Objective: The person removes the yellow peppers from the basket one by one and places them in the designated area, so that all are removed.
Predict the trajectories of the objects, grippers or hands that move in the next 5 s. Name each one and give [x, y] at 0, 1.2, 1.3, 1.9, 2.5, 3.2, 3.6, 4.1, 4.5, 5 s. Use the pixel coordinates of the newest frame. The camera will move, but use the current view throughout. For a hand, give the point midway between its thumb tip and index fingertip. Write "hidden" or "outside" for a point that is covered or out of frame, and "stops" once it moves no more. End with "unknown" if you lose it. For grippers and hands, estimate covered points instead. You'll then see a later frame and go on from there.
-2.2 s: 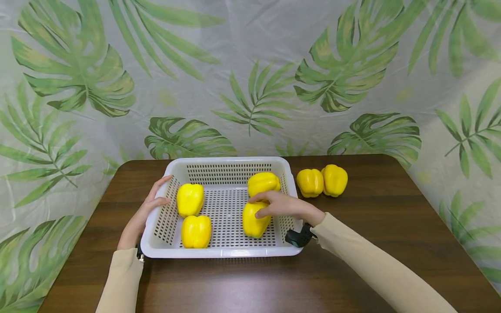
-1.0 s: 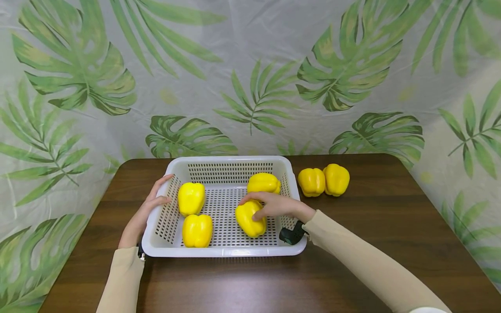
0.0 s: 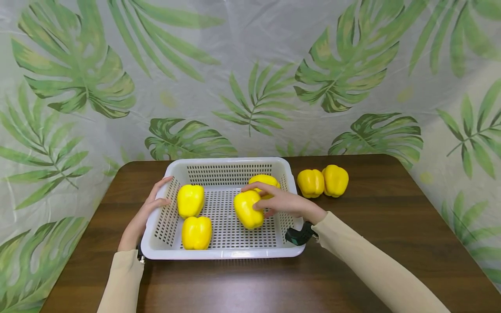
yellow bell pepper: [249, 210] [265, 198] [266, 197] [277, 191] [291, 187] [310, 183] [320, 183] [332, 181] [342, 181] [354, 181]
right hand: [251, 199] [270, 185] [272, 184] [285, 179] [299, 175] [318, 171] [327, 171] [340, 169] [349, 169] [363, 170]

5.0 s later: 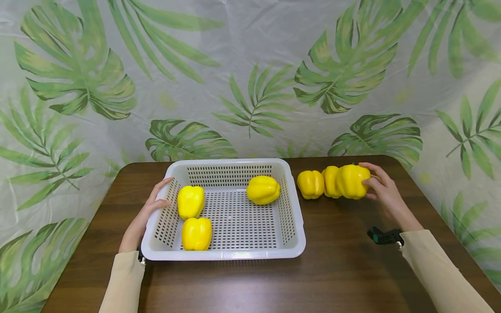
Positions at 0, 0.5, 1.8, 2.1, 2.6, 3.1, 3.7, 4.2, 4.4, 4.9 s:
right hand: [362, 170] [371, 172] [366, 172] [367, 172] [375, 172] [369, 167] [338, 166] [315, 166] [310, 165] [291, 161]

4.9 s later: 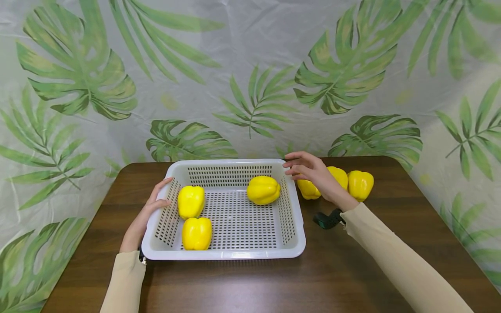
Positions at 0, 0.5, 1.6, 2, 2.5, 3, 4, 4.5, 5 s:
yellow bell pepper: [264, 190] [264, 190] [262, 195] [258, 198] [255, 200] [253, 201] [253, 190] [259, 187] [270, 182]
right hand: [292, 162] [273, 164] [258, 184] [255, 190] [251, 193] [252, 194] [255, 181] [261, 176] [274, 172]

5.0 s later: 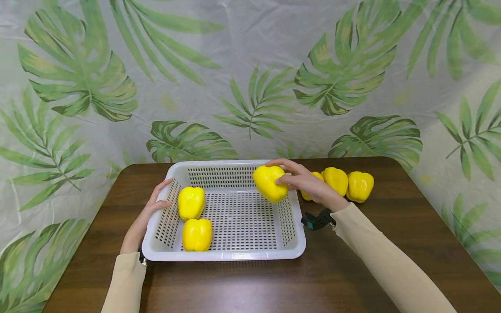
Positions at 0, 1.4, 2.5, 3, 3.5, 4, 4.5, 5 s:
yellow bell pepper: [270, 183] [301, 177] [316, 191] [318, 203] [320, 211] stops
right hand: [274, 173] [305, 166] [322, 182] [323, 192] [325, 201] [326, 204] [329, 201] [331, 191]

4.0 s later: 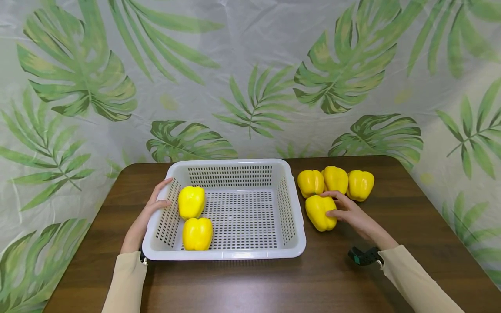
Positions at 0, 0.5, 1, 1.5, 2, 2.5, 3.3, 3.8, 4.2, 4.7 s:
right hand: [326, 203] [329, 200] [331, 190] [320, 182] [295, 176] [272, 177] [237, 195] [220, 206] [212, 216] [207, 225]

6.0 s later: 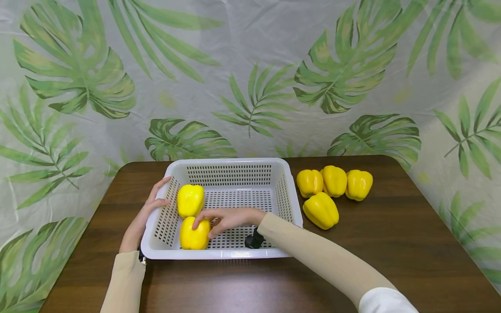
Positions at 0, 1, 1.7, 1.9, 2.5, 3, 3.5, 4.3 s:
yellow bell pepper: [195, 233] [194, 232] [203, 232] [205, 229] [207, 226] [210, 221] [221, 208] [237, 200]
right hand: [206, 232] [205, 227] [205, 226] [206, 223] [207, 217] [210, 212] [223, 199] [241, 189]

